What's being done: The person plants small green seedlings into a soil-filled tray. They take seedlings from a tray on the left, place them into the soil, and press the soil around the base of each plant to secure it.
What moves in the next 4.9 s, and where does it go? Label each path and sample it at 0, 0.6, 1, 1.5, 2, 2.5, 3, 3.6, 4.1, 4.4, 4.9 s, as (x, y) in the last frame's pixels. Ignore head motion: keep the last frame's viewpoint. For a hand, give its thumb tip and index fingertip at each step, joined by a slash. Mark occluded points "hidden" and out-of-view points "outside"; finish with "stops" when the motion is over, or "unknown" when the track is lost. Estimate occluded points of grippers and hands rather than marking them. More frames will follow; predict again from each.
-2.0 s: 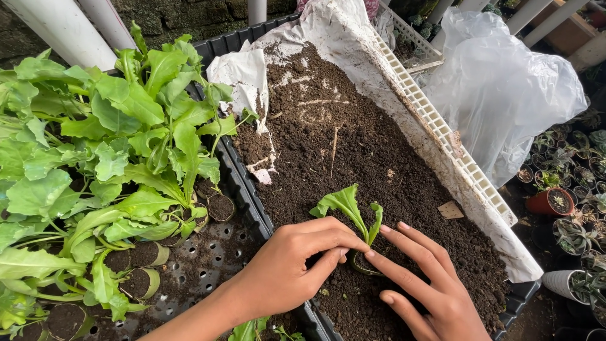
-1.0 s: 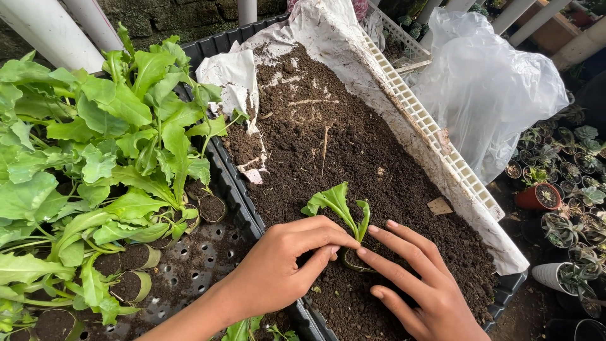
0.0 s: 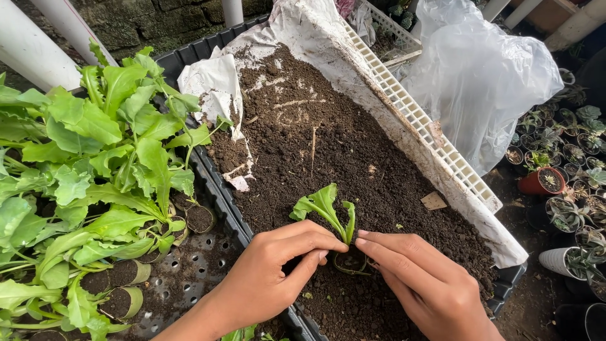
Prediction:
right hand: (380, 264)/(362, 246) (371, 273)/(353, 235) (379, 255)/(363, 240) (370, 279)/(357, 241) (365, 295)/(358, 252) (362, 299)/(349, 258) (357, 298)/(341, 259) (363, 292)/(352, 250) (369, 275)/(357, 248) (379, 269)/(368, 257) (393, 258)/(375, 248)

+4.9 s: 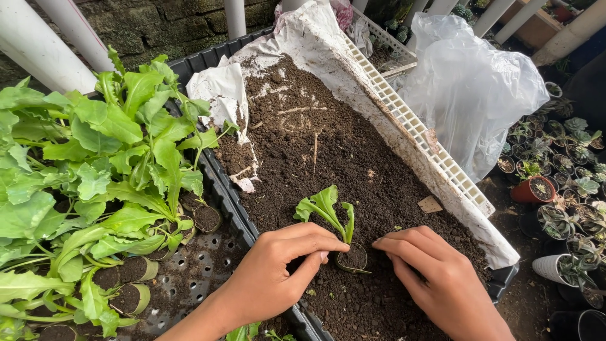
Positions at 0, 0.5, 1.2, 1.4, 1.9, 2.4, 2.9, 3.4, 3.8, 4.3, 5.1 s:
left hand: (324, 252)/(349, 252) (326, 250)/(352, 247) (324, 251)/(348, 248) (322, 252)/(348, 250) (322, 253)/(347, 250) (324, 251)/(348, 250) (325, 252)/(349, 250) (324, 252)/(347, 249) (321, 253)/(347, 251) (326, 260)/(346, 254) (334, 281)/(343, 248)
right hand: (392, 256)/(374, 247) (366, 234)/(343, 218) (385, 258)/(361, 241) (382, 264)/(360, 235) (358, 297)/(352, 243) (380, 262)/(364, 225) (374, 262)/(359, 245) (378, 267)/(355, 251) (375, 287)/(355, 252) (365, 299)/(360, 246) (353, 301)/(356, 245)

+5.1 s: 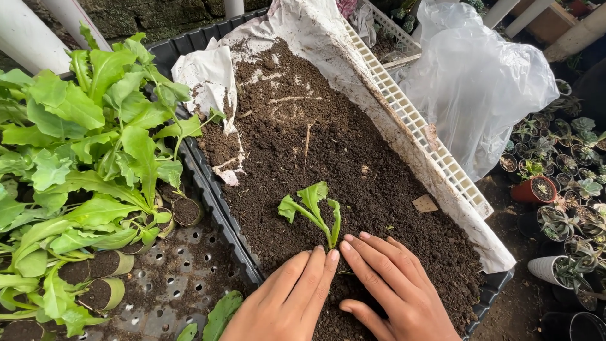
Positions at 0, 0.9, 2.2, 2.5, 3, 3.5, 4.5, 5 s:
broad-leaved seedling in a rolled leaf pot: (338, 255) (338, 255) (338, 254) (331, 247) (268, 257) (115, 282) (134, 274) (141, 270)
left hand: (320, 287)/(332, 251) (314, 287)/(325, 254) (289, 302)/(326, 257) (265, 328)/(299, 274) outside/(185, 277) outside/(119, 305) outside/(109, 307) outside/(109, 312)
right hand: (340, 307)/(346, 248) (348, 304)/(340, 261) (346, 285)/(341, 242) (336, 275)/(329, 241) (274, 300)/(262, 247) (118, 317)/(113, 274) (144, 296)/(140, 262) (162, 289)/(147, 257)

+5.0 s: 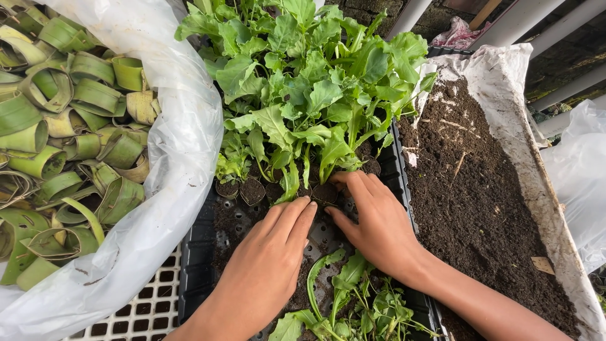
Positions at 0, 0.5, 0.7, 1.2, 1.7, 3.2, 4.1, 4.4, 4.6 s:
small green rolled leaf pot: hidden hidden hidden hidden outside (366, 226) (509, 271) stops
left hand: (297, 248)/(315, 204) (300, 251)/(314, 207) (303, 245)/(318, 210) (80, 207)/(86, 171) outside (364, 252)/(360, 248) (498, 270)/(481, 275) (500, 273)/(482, 279) (502, 273)/(493, 275)
right hand: (330, 211)/(336, 183) (322, 213)/(329, 183) (326, 213)/(334, 182) (171, 217)/(154, 190) (36, 164)/(19, 162) (401, 239)/(381, 230) (522, 282)/(513, 280) (513, 285)/(505, 281) (513, 288)/(509, 277)

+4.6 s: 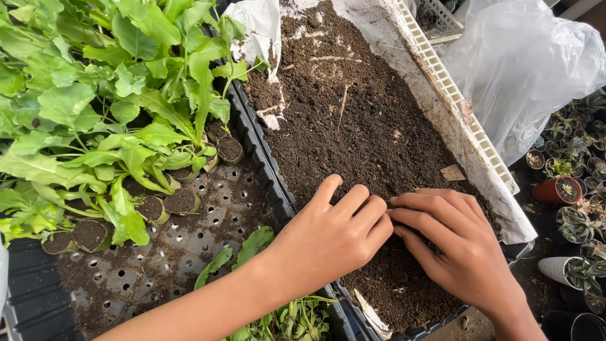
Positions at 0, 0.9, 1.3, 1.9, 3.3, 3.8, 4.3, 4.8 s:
small green rolled leaf pot: (390, 208) (373, 217) (373, 217) (373, 217) (390, 213) stops
tiny thin-stemmed seedling: hidden hidden (312, 292) (320, 284) (380, 187) (375, 187) (373, 183) (375, 182)
left hand: (379, 217)/(373, 221) (227, 311)/(242, 291) (234, 319)/(248, 298) outside/(315, 337) (393, 205)/(396, 205) (382, 201)/(387, 201) (381, 197)/(384, 199) (391, 213)/(383, 198)
right hand: (399, 226)/(394, 215) (292, 322)/(305, 290) (323, 309)/(329, 282) (346, 299)/(353, 298) (403, 231)/(397, 202) (414, 222)/(400, 204) (412, 220)/(401, 199) (395, 227)/(390, 199)

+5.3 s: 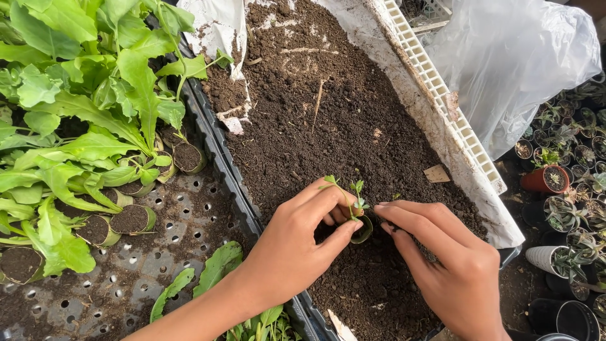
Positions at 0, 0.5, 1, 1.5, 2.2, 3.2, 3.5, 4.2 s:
left hand: (359, 225)/(355, 221) (351, 221)/(351, 219) (346, 218)/(350, 216) (351, 217)/(353, 216) stops
right hand: (390, 225)/(378, 215) (372, 247)/(366, 226) (363, 256)/(362, 225) (376, 247)/(372, 207) (380, 235)/(371, 220) (370, 256)/(358, 232) (365, 254)/(355, 228) (352, 259)/(358, 228)

